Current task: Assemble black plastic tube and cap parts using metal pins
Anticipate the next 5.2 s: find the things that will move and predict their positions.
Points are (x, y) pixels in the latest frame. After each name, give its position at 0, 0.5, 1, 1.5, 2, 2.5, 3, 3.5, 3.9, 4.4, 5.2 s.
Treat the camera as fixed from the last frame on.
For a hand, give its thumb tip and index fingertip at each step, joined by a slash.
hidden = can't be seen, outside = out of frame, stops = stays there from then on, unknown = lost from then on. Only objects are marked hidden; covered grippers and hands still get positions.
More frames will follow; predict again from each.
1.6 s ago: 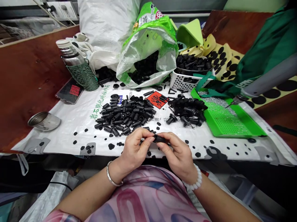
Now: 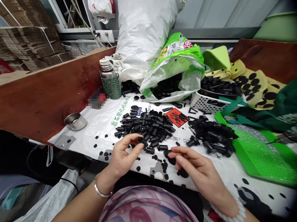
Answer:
black plastic tube: (142, 142) (112, 127) (112, 125) (112, 125) (112, 124) (109, 124) (142, 135) (186, 149) stops
black round plastic cap: (135, 108) (135, 108) (139, 101) (143, 94) (158, 103) (185, 117) (231, 185) (234, 175) (192, 152) (189, 156) (184, 153)
metal pin: hidden hidden hidden hidden hidden hidden hidden hidden hidden (201, 158) (187, 162)
left hand: (141, 144)/(141, 137) (115, 128)/(113, 125) (114, 127)/(113, 125) (114, 127)/(113, 125) (113, 126)/(113, 124) (111, 126)/(108, 121) (191, 158)/(188, 154) (206, 164)/(203, 156) (193, 154)/(198, 163) (188, 154)/(192, 161) (183, 150)/(188, 154)
right hand: (176, 155)/(170, 148) (165, 125)/(162, 124) (139, 108)/(131, 105) (137, 97)/(139, 98) (139, 109)/(140, 110) (172, 116)/(173, 117) (215, 175)/(216, 176) (218, 168)/(220, 167) (195, 159)/(195, 160) (207, 158)/(207, 159) (192, 165)/(190, 160)

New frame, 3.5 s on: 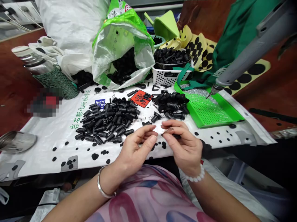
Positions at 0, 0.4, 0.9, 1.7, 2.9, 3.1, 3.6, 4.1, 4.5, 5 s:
black round plastic cap: (176, 136) (146, 129) (144, 134) (139, 133) (134, 127) (138, 130) (134, 133) (136, 138) stops
metal pin: hidden hidden (155, 132) (146, 139) (149, 125) (143, 127) (140, 128) (144, 139) (142, 138) (141, 140)
left hand: (155, 136)/(157, 129) (146, 131)/(152, 137) (141, 133)/(148, 137) (136, 130)/(144, 133) (131, 128)/(140, 128) (136, 134)/(139, 126) (137, 140)/(135, 124) (142, 145)/(139, 129) (143, 149)/(137, 131) (143, 150)/(138, 130)
right hand: (166, 135)/(165, 134) (147, 135)/(146, 136) (159, 130)/(160, 130) (150, 140)/(148, 137) (153, 132)/(151, 130) (150, 133)/(147, 131) (147, 135)/(144, 132) (151, 143)/(150, 143) (147, 140)/(149, 146) (143, 139)/(148, 148)

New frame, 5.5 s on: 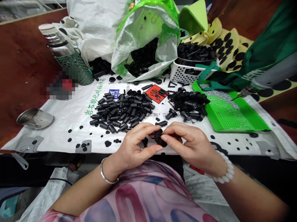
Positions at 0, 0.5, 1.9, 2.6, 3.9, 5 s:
black plastic tube: (162, 123) (162, 123) (162, 123) hidden (164, 124) (163, 138)
black round plastic cap: (158, 136) (159, 133) (152, 135) (150, 132) (188, 135) (173, 137)
metal pin: hidden hidden (154, 134) (154, 131) (181, 132) (178, 135)
left hand: (161, 147)/(163, 129) (154, 134)/(159, 132) (147, 132)/(155, 133) (147, 132)/(154, 132) (168, 130)/(171, 122) (163, 127)/(168, 123)
right hand: (164, 136)/(164, 140) (165, 133)/(163, 133) (149, 142)/(150, 127) (154, 136)/(151, 128) (191, 136)/(190, 134) (177, 139)/(176, 129)

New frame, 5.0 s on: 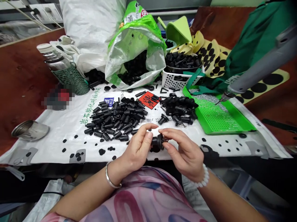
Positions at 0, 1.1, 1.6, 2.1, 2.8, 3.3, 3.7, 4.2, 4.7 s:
black plastic tube: (154, 144) (145, 145) (141, 145) (138, 142) (143, 147) (142, 145) (143, 145) (153, 132) hidden
black round plastic cap: (160, 142) (150, 145) (144, 145) (144, 142) (148, 147) (147, 146) (147, 146) (160, 132) hidden
metal pin: (165, 141) hidden hidden hidden hidden (151, 147) hidden hidden hidden
left hand: (152, 133)/(157, 129) (142, 139)/(150, 127) (140, 144)/(149, 129) (135, 137)/(142, 125) (139, 139)/(147, 128) (139, 135)/(147, 125) (137, 139)/(142, 126) (146, 142)/(145, 122) (139, 141)/(142, 129)
right hand: (166, 144)/(162, 135) (151, 139)/(153, 160) (142, 144)/(142, 154) (142, 150)/(141, 139) (146, 152)/(141, 141) (153, 147)/(148, 146) (143, 151)/(139, 141) (159, 132)/(155, 125) (167, 117)/(175, 105)

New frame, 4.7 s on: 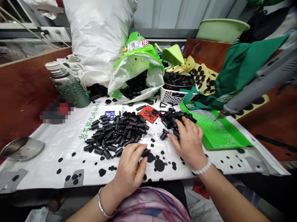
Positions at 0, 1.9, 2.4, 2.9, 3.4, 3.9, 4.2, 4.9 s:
black round plastic cap: (108, 102) (109, 104) (148, 126) (139, 155) (124, 163) (126, 168) (122, 161) (130, 152)
left hand: (143, 159)/(147, 146) (140, 165)/(147, 163) (140, 167)/(148, 162) (135, 152)/(139, 143) (121, 164)/(123, 157) (125, 170)/(128, 162) (122, 162)/(123, 155) (131, 151)/(131, 145)
right hand: (169, 132)/(176, 120) (112, 109)/(107, 103) (151, 131)/(147, 121) (143, 161)/(135, 149) (157, 129)/(153, 123) (142, 139)/(142, 139) (142, 139)/(145, 142) (145, 142)/(140, 139)

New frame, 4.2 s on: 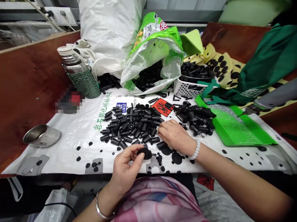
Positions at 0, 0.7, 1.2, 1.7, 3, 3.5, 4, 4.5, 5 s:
black round plastic cap: (144, 154) (151, 145) (162, 145) (164, 147) (171, 155) (171, 157) (172, 161) (167, 160) (168, 157)
metal pin: hidden (164, 134) (182, 140) (177, 150) (175, 154) (176, 156) (173, 158) (169, 158) (170, 154)
left hand: (142, 154)/(142, 148) (153, 143)/(149, 138) (165, 144)/(160, 139) (168, 149)/(163, 140) (176, 165)/(172, 149) (167, 159)/(174, 157) (166, 160)/(168, 169) (162, 158)/(164, 166) (166, 156)/(168, 167)
right hand: (159, 133)/(161, 135) (167, 135)/(162, 132) (183, 137)/(180, 133) (184, 147)/(183, 142) (181, 159)/(176, 158) (180, 161)/(175, 152) (175, 174)/(168, 151) (168, 172)/(162, 151) (175, 172)/(171, 144)

